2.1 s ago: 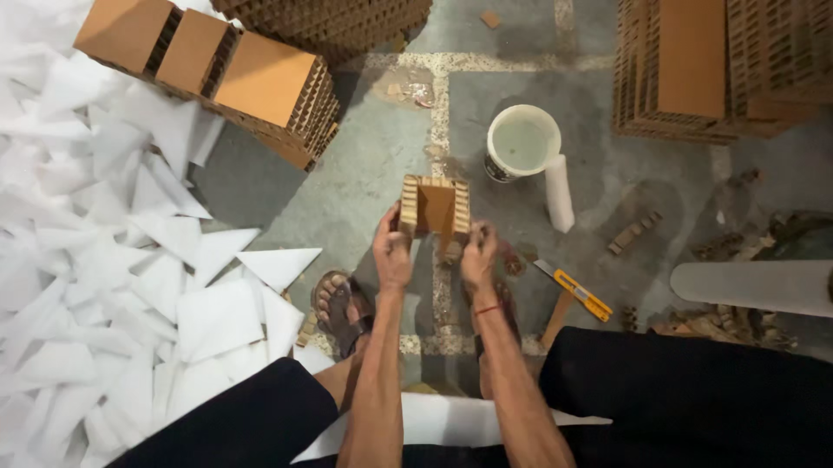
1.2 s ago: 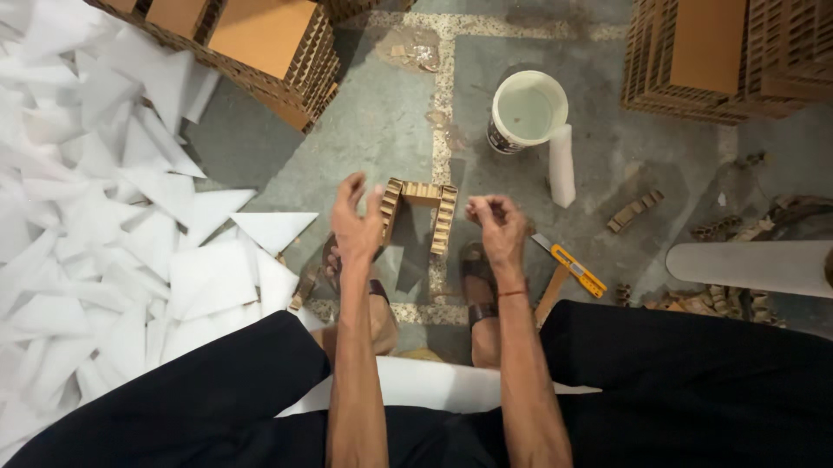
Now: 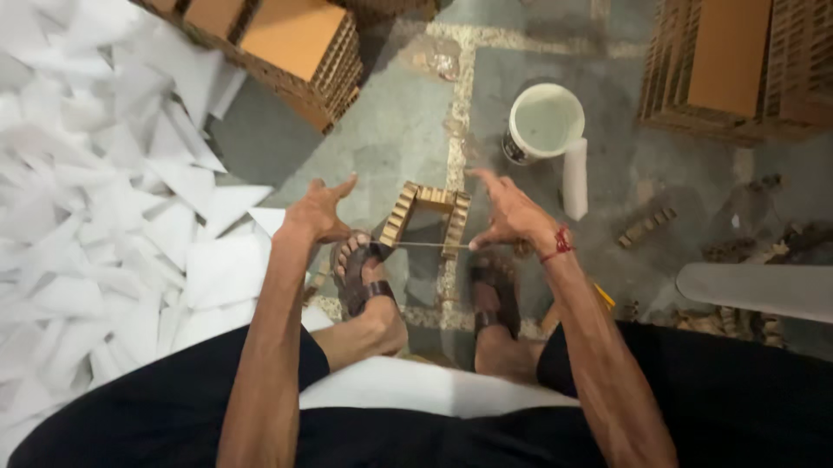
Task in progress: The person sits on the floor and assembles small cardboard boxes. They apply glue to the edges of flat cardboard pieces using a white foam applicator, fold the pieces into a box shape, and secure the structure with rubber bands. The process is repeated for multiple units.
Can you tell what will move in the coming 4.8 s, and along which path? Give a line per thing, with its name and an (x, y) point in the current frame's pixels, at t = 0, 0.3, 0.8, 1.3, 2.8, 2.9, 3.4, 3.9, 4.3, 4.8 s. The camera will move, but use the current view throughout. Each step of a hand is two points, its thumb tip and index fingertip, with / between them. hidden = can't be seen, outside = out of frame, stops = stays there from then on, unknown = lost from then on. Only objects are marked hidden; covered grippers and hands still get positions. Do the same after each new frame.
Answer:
U-shaped folded honeycomb cardboard box: (427, 217) (427, 217) (427, 217) (428, 221) (452, 215) (452, 214) (451, 222) (430, 216) (422, 205) (417, 192)
thin rubber band: (419, 244) (418, 222) (422, 246) (426, 259) hidden hidden hidden hidden (431, 216) (437, 210)
left hand: (341, 234)/(346, 173) (353, 222)/(363, 161) (368, 249)/(383, 192) (391, 264)/(399, 230) (466, 228)/(417, 175) (470, 226)/(417, 175) (470, 230)/(419, 178) (429, 233)/(395, 192) (417, 217)/(390, 188) (409, 213)/(384, 186)
right hand: (477, 249)/(470, 170) (473, 222)/(475, 187) (478, 250)/(479, 187) (462, 253)/(464, 194) (464, 261)/(483, 199) (460, 269)/(480, 213) (447, 255)/(479, 225) (445, 243)/(456, 241) (433, 232)/(468, 207) (449, 222)/(463, 234)

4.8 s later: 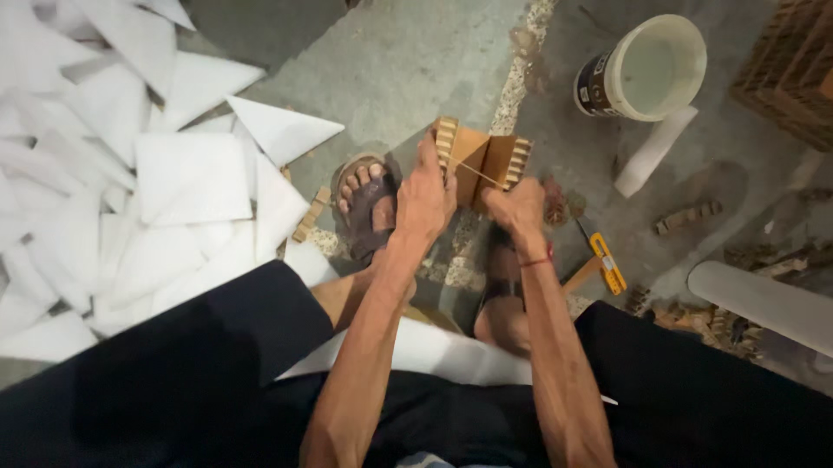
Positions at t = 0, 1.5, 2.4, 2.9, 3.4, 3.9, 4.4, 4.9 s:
U-shaped folded honeycomb cardboard box: (479, 162) (475, 169) (467, 173) (476, 171) (487, 187) stops
small cardboard scrap strip: (311, 214) (311, 214) (388, 228) (458, 239) (465, 225) (448, 240) (457, 256) (481, 263)
left hand: (450, 173)/(425, 131) (421, 168)/(382, 140) (334, 202)/(317, 195) (454, 208)/(447, 199) (448, 213)/(437, 205) (431, 223)/(429, 220) (432, 218)/(435, 223) (477, 230)/(476, 226)
right hand: (489, 191)/(498, 205) (493, 193)/(507, 199) (486, 195)/(496, 196) (489, 194)/(499, 196) (477, 223)/(471, 190) (466, 268)/(467, 257) (469, 281)/(456, 261) (488, 277)/(497, 248)

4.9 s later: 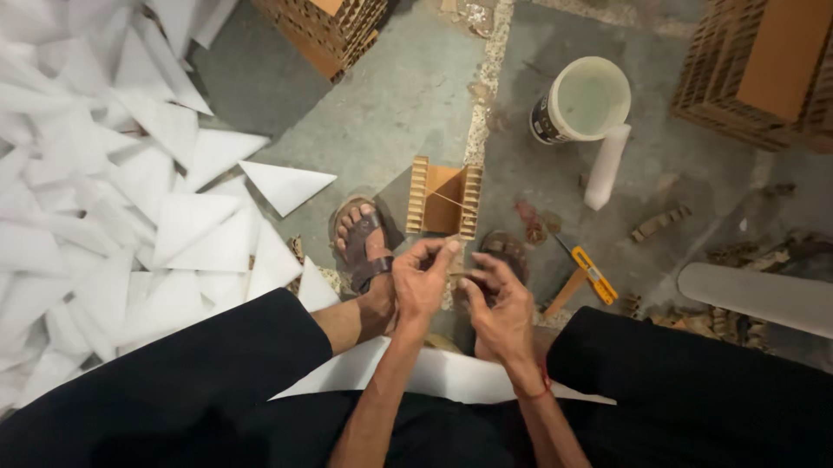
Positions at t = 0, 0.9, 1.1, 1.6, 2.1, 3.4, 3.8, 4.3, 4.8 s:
U-shaped folded honeycomb cardboard box: (444, 199) (448, 201) (461, 205) (483, 204) (473, 206) (470, 204) stops
thin rubber band: (449, 200) (444, 205) (454, 204) (474, 204) (470, 203) (463, 204) stops
small cardboard scrap strip: (458, 272) (485, 257) (468, 248) (485, 236) (453, 214) hidden hidden hidden hidden
left hand: (453, 244)/(453, 242) (410, 209)/(421, 198) (437, 193)/(445, 182) (447, 214)/(469, 190) (421, 225)/(461, 189) stops
right hand: (464, 283)/(471, 257) (491, 259)/(488, 246) (480, 281)/(473, 250) (491, 265)/(486, 240) (464, 242)/(452, 214) (438, 227)/(430, 215) (433, 229)/(431, 223) (429, 232)/(427, 226) (427, 233)/(432, 227)

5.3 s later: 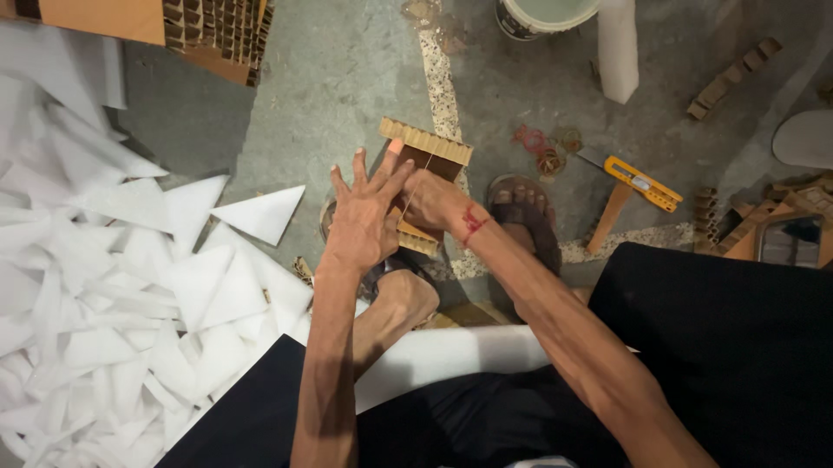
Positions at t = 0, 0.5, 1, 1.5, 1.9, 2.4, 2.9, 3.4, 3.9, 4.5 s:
small cardboard scrap strip: hidden hidden hidden hidden (439, 200) (430, 202) (428, 204) (432, 203) (402, 193) hidden
left hand: (394, 217)/(409, 162) (386, 221)/(402, 148) stops
right hand: (405, 208)/(410, 202) (399, 195)/(399, 186) (402, 200)/(390, 189) (405, 192)/(387, 186) (444, 195)/(438, 184) (444, 215)/(445, 216) (452, 216)/(436, 211) (445, 212)/(439, 205) (411, 198)/(410, 185) (399, 188)/(419, 180)

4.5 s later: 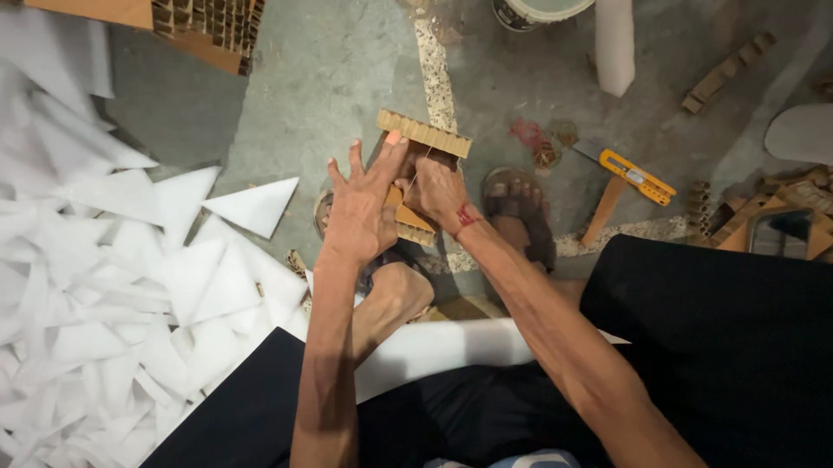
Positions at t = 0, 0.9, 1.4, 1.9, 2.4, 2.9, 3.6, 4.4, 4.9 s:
left hand: (382, 214)/(399, 141) (385, 214)/(400, 140) (384, 215)/(399, 140) (383, 212)/(400, 140) (389, 213)/(400, 139) (387, 213)/(400, 139) (388, 214)/(401, 141) (388, 209)/(399, 141) (370, 164)/(346, 126)
right hand: (398, 184)/(418, 177) (381, 179)/(394, 167) (398, 176)/(406, 172) (393, 174)/(401, 169) (417, 185)/(415, 171) (429, 190)/(426, 176) (438, 195)/(435, 180) (479, 192)/(468, 169) (499, 153)/(497, 131)

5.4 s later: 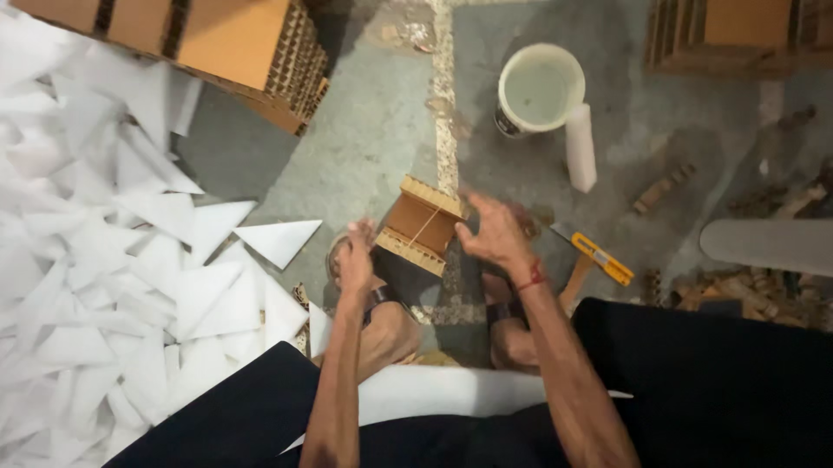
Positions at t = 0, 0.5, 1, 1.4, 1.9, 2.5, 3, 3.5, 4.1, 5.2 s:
U-shaped folded honeycomb cardboard box: (420, 226) (421, 222) (434, 201) (477, 23) hidden hidden hidden hidden hidden hidden
thin rubber band: (423, 227) (425, 222) (434, 201) hidden hidden hidden hidden hidden hidden hidden
flat three-panel honeycomb cardboard piece: (135, 21) (135, 21) (135, 21) (135, 21) (135, 21) (135, 21) outside (341, 132) (420, 144) (376, 128)
white foam applicator strip: (581, 148) (581, 148) (581, 148) (581, 148) (581, 148) (581, 148) (581, 148) (580, 132) (580, 112) (587, 91)
left hand: (351, 223)/(367, 216) (366, 222)/(378, 217) (348, 211)/(362, 196) (338, 206)/(351, 204) (350, 204)/(352, 210) (338, 210)/(339, 206) (341, 206)/(343, 197) (365, 200)/(376, 184) (409, 210)/(399, 183) (326, 198)/(333, 181)
right hand: (460, 223)/(463, 189) (460, 209)/(467, 205) (470, 194)/(478, 183) (530, 62)/(516, 80) outside (418, 77)/(431, 53) (246, 86)/outside (403, 229)/(432, 165) (609, 128)/(584, 126) (603, 81)/(600, 87)

